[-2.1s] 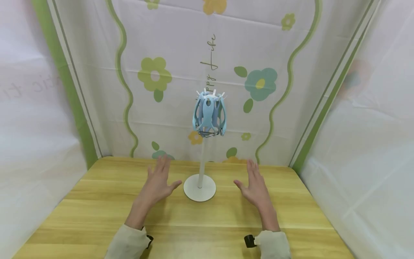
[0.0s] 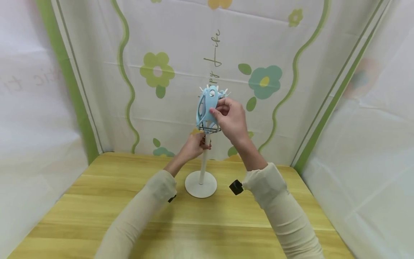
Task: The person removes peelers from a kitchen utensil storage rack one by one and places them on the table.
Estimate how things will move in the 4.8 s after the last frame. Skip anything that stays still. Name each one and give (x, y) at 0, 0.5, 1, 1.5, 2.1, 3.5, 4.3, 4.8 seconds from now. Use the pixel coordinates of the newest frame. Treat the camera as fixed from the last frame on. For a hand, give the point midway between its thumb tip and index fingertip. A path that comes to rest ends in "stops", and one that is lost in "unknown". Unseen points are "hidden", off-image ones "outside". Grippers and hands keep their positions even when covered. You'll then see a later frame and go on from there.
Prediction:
light blue peeler: (210, 110) (204, 126) (200, 147) (196, 162) (191, 182) (177, 220) (173, 226) (173, 227)
right hand: (211, 109) (206, 126) (201, 148) (197, 164) (192, 183) (177, 219) (174, 226) (179, 228)

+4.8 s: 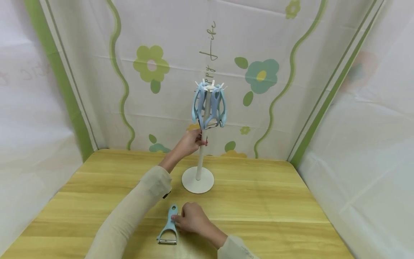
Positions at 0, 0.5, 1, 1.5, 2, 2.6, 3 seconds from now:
right hand: (176, 225) (185, 196) (204, 152) (222, 126) (229, 102) (223, 102) (225, 100)

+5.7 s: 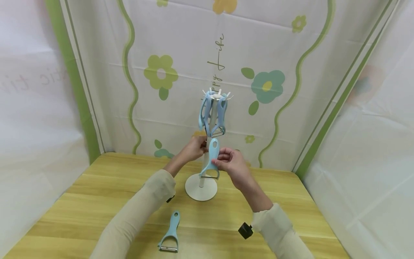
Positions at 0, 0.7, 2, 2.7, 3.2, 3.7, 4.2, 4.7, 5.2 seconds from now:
light blue peeler: (212, 158) (205, 183) (195, 228) (193, 230) (192, 231) (191, 233) stops
right hand: (213, 160) (205, 185) (194, 226) (193, 229) (192, 230) (193, 228) (203, 196) (219, 152) (226, 123)

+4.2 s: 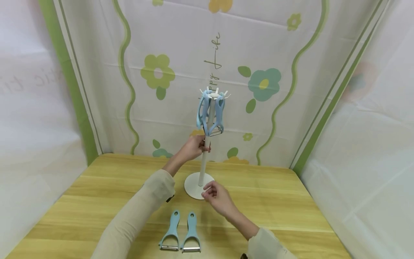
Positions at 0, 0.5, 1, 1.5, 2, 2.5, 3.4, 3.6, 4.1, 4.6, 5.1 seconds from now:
periwinkle blue peeler: (219, 116) (219, 116) (219, 116) (218, 116) (219, 117) (222, 114) (223, 135) (223, 141) (223, 154) (222, 169) (220, 180)
right hand: (203, 194) (218, 151) (223, 122) (219, 114) (219, 115) (223, 112) (222, 134) (222, 139) (223, 153) (221, 166) (219, 179)

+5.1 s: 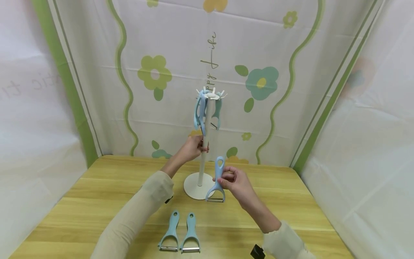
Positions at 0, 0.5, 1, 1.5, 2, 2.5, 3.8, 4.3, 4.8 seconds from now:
periwinkle blue peeler: (218, 180) (214, 197) (211, 215) (211, 225) (211, 228) stops
periwinkle blue peeler: (202, 114) (202, 114) (202, 114) (202, 114) (202, 114) (202, 114) (207, 115) (212, 113) (213, 113)
right hand: (217, 179) (212, 194) (210, 211) (210, 222) (210, 224) (211, 221) (217, 198) (222, 163) (222, 118)

